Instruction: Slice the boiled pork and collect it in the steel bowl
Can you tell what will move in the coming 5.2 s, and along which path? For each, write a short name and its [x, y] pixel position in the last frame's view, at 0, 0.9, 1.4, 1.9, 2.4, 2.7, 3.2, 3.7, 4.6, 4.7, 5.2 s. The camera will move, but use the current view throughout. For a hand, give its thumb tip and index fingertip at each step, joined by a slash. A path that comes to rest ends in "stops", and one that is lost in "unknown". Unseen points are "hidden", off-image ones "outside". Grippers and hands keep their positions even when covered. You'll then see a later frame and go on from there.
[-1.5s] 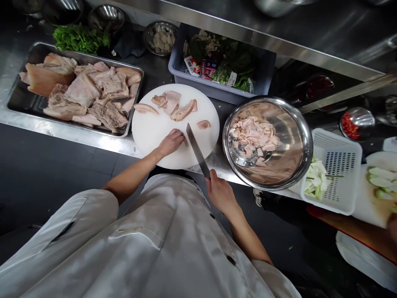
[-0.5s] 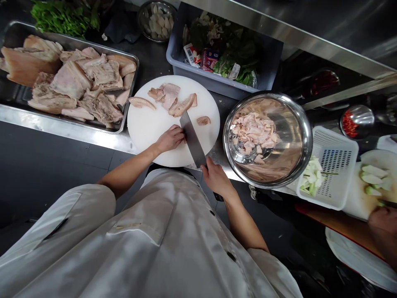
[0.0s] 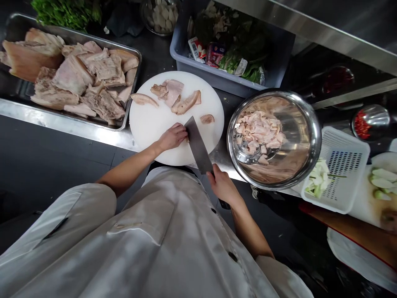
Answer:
steel cleaver with black handle: [201, 151] [195, 137] [195, 142] [207, 150] [258, 181] [257, 186] [256, 184] [210, 153] [207, 137] [206, 136] [205, 145]
small boiled pork scrap: [187, 138] [186, 137] [191, 131] [190, 132] hidden hidden hidden hidden hidden hidden hidden
small oval pork piece: [207, 119] [207, 119] [207, 119] [207, 119] [207, 119] [207, 119] [207, 117] [195, 130] stops
thin curved pork strip: [145, 99] [145, 99] [153, 110] [156, 117] stops
left hand: [184, 136]/[187, 139] [180, 131]/[183, 134] [149, 115]/[150, 110] [197, 124]/[196, 127] [196, 132]/[200, 128] [203, 139]/[203, 138] [203, 122]/[205, 121] [188, 134]/[193, 131] stops
right hand: [205, 168]/[205, 169] [201, 160]/[201, 160] [206, 164]/[206, 164] [212, 170]/[216, 177] [249, 197]/[246, 202] [247, 201]/[243, 206] [247, 202]/[242, 205] [210, 167]/[212, 172] [205, 152]/[209, 157] [205, 153]/[209, 157] [205, 158]/[210, 163]

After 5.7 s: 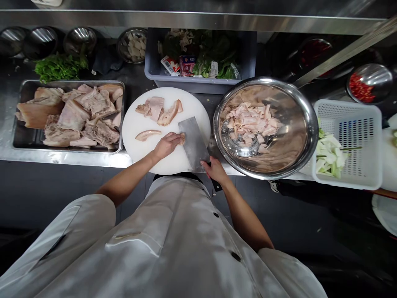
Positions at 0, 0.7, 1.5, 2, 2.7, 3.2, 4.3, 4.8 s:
steel cleaver with black handle: [196, 148] [192, 145] [177, 144] [203, 160] [231, 176] [198, 154] stops
small oval pork piece: [182, 139] [180, 139] [176, 130] [177, 131] hidden hidden hidden hidden
thin curved pork strip: [148, 133] [148, 133] [148, 133] [148, 133] [148, 133] [165, 146] [161, 148] [167, 148]
left hand: [181, 142]/[184, 142] [179, 142]/[182, 142] [175, 145]/[175, 139] [177, 137]/[179, 127] [171, 131]/[170, 126] [164, 148]/[169, 144] [157, 149]/[158, 146] [169, 155]/[172, 152]
right hand: [200, 162]/[207, 165] [197, 157]/[201, 160] [189, 169]/[188, 166] [206, 174]/[207, 173] [225, 196]/[229, 199] [204, 172]/[206, 170] [205, 174]/[206, 170] [205, 175]/[206, 169]

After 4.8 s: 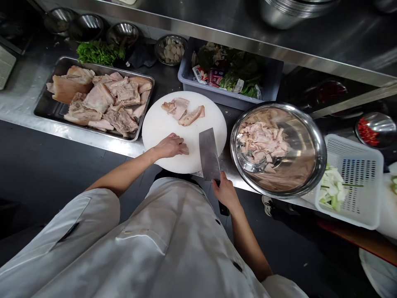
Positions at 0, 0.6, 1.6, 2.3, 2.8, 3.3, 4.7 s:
steel cleaver with black handle: [210, 160] [202, 161] [188, 147] [180, 145] [189, 152] [190, 153] [174, 140]
left hand: [182, 153]/[185, 151] [182, 152]/[185, 152] [181, 152]/[185, 152] [180, 152]/[184, 153] [180, 152]/[183, 152] [176, 151]/[180, 151] [174, 151]/[179, 150]
right hand: [214, 181]/[215, 175] [214, 185]/[214, 182] [203, 167]/[203, 165] [201, 167]/[201, 165] [212, 174]/[211, 173] [206, 172]/[206, 170] [190, 164]/[191, 162]

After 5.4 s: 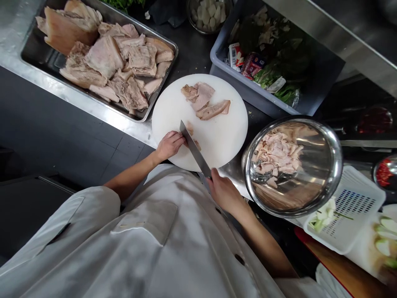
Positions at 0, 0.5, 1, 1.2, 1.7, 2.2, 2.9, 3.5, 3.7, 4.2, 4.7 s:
steel cleaver with black handle: [197, 153] [191, 144] [184, 125] [193, 144] [197, 156] [193, 143] [181, 129] [225, 166] [206, 159] [265, 213] [233, 187]
thin curved pork strip: [185, 140] [184, 140] [183, 139] [182, 138] [183, 140] [182, 138] [182, 139] [193, 143] [194, 146] hidden hidden
left hand: [182, 142]/[186, 143] [180, 142]/[186, 142] [180, 141]/[185, 141] [178, 140]/[183, 141] [179, 140]/[184, 142] [178, 139]/[182, 141] [179, 139]/[182, 141] [191, 139]/[195, 129] [197, 148]/[195, 132] [295, 155]/[302, 139] [212, 117]/[213, 107]
right hand: [206, 177]/[206, 174] [203, 172]/[203, 169] [192, 153]/[193, 146] [205, 173]/[204, 171] [203, 180]/[204, 177] [204, 173]/[204, 171] [191, 157]/[191, 153] [225, 185]/[225, 188] [203, 179]/[205, 181] [241, 228]/[236, 231] [224, 209]/[223, 212]

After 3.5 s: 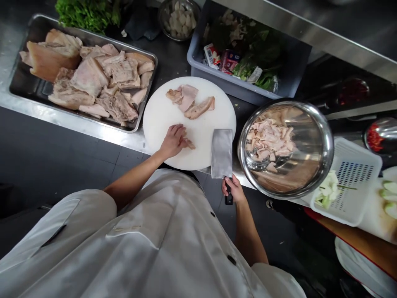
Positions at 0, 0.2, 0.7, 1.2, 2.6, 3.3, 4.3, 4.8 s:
steel cleaver with black handle: [222, 160] [203, 156] [268, 197] [233, 179] [198, 154] [191, 144] [199, 157] [196, 161]
long thick pork strip: [200, 108] [200, 108] [200, 108] [203, 104] [195, 135] [197, 134] [190, 133] [195, 134]
left hand: [185, 140]/[187, 129] [192, 147]/[187, 132] [284, 136]/[287, 120] [201, 115]/[200, 106] [176, 138]/[178, 140] [176, 137]/[179, 138] [175, 126]/[178, 125] [177, 139]/[182, 139]
right hand: [225, 178]/[227, 181] [203, 176]/[205, 178] [247, 216]/[243, 220] [229, 202]/[228, 205] [198, 167]/[203, 170] [192, 162]/[195, 166] [197, 175]/[200, 178] [196, 173]/[199, 176]

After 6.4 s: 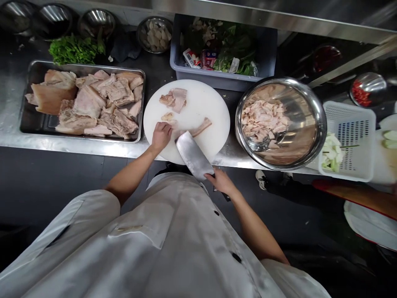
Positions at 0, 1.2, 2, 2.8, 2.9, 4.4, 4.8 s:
steel cleaver with black handle: [197, 160] [199, 148] [194, 149] [206, 148] [203, 142] [205, 159] [209, 148]
left hand: [171, 128]/[173, 128] [180, 140]/[185, 139] [179, 139]/[183, 140] [186, 137]/[187, 136] [186, 140]/[188, 138] [181, 136]/[183, 136] [171, 127]/[174, 124]
right hand: [205, 175]/[208, 175] [203, 160]/[206, 162] [199, 163]/[202, 165] [210, 162]/[212, 164] [209, 158]/[211, 161] [216, 174]/[218, 173] [215, 163]/[217, 165]

